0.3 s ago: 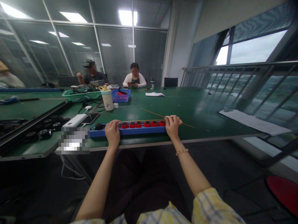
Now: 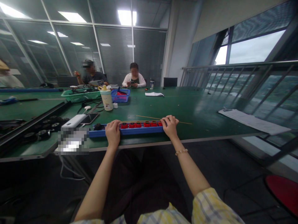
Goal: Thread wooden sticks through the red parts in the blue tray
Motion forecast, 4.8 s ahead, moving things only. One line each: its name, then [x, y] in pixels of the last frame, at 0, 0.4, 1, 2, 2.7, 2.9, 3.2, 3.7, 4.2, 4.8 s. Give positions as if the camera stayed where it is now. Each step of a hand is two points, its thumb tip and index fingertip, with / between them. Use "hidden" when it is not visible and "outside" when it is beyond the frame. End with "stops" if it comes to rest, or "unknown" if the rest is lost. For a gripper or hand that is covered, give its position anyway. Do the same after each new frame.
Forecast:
thin wooden stick: [163, 119] [161, 121] [161, 121] [162, 119] [160, 120] [156, 120] [154, 121] [151, 121] [146, 121] [144, 121]
left hand: [120, 123]/[122, 123] [121, 124]/[123, 123] [122, 124]/[123, 123] [122, 124]/[124, 123] [122, 124]/[123, 123] [121, 123]/[123, 122] [125, 125]/[124, 122] [130, 127]/[129, 126] [122, 125]/[122, 126] [120, 123]/[121, 124]
right hand: [162, 120]/[162, 121] [160, 122]/[159, 121] [160, 122]/[160, 121] [162, 120]/[161, 119] [162, 121]/[159, 119] [159, 122]/[157, 121] [156, 124]/[155, 123] [156, 124]/[153, 123] [159, 122]/[160, 121] [161, 122]/[162, 122]

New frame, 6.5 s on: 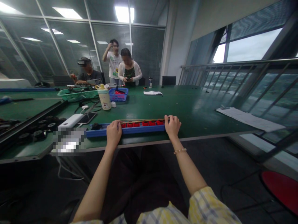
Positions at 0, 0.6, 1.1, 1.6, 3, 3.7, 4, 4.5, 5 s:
right hand: [166, 117]/[168, 118] [171, 116]/[169, 120] stops

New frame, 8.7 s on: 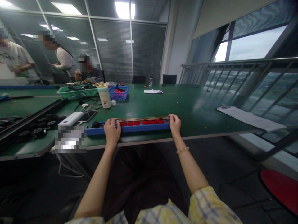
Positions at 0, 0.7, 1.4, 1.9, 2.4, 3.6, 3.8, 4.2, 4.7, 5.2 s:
thin wooden stick: [144, 118] [146, 118] [147, 118] [147, 118] [150, 118] [169, 115] [169, 116] [169, 119] stops
right hand: [172, 115]/[169, 116] [177, 116]/[176, 114] [175, 118]/[173, 115] [176, 117]/[176, 114] [180, 118]/[180, 116] [179, 119]/[185, 117] [179, 121]/[182, 117] [178, 123]/[176, 121] [180, 124]/[179, 124] [181, 126]/[179, 124]

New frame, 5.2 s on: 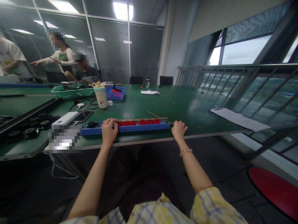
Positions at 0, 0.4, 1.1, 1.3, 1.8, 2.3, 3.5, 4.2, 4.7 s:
thin wooden stick: [141, 119] [141, 119] [141, 119] [141, 119] [141, 119] [141, 119] [141, 119] [145, 112] [161, 106]
right hand: [176, 126]/[175, 124] [176, 124]/[172, 121] [174, 124]/[170, 124] [175, 124]/[172, 124] [177, 119]/[174, 116] [168, 117]/[165, 117] [167, 118]/[165, 115] [169, 117]/[167, 117] [176, 116]/[173, 117]

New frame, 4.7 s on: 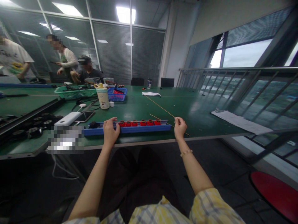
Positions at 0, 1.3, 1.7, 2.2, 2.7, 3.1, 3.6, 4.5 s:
thin wooden stick: [162, 108] [168, 123] [168, 123] [170, 124] stops
right hand: [176, 118]/[174, 119] [185, 134]/[184, 132] [179, 132]/[180, 130] [180, 130]/[180, 130] [181, 128]/[182, 129] [174, 119]/[172, 118] [167, 122]/[163, 120] [165, 125]/[161, 122]

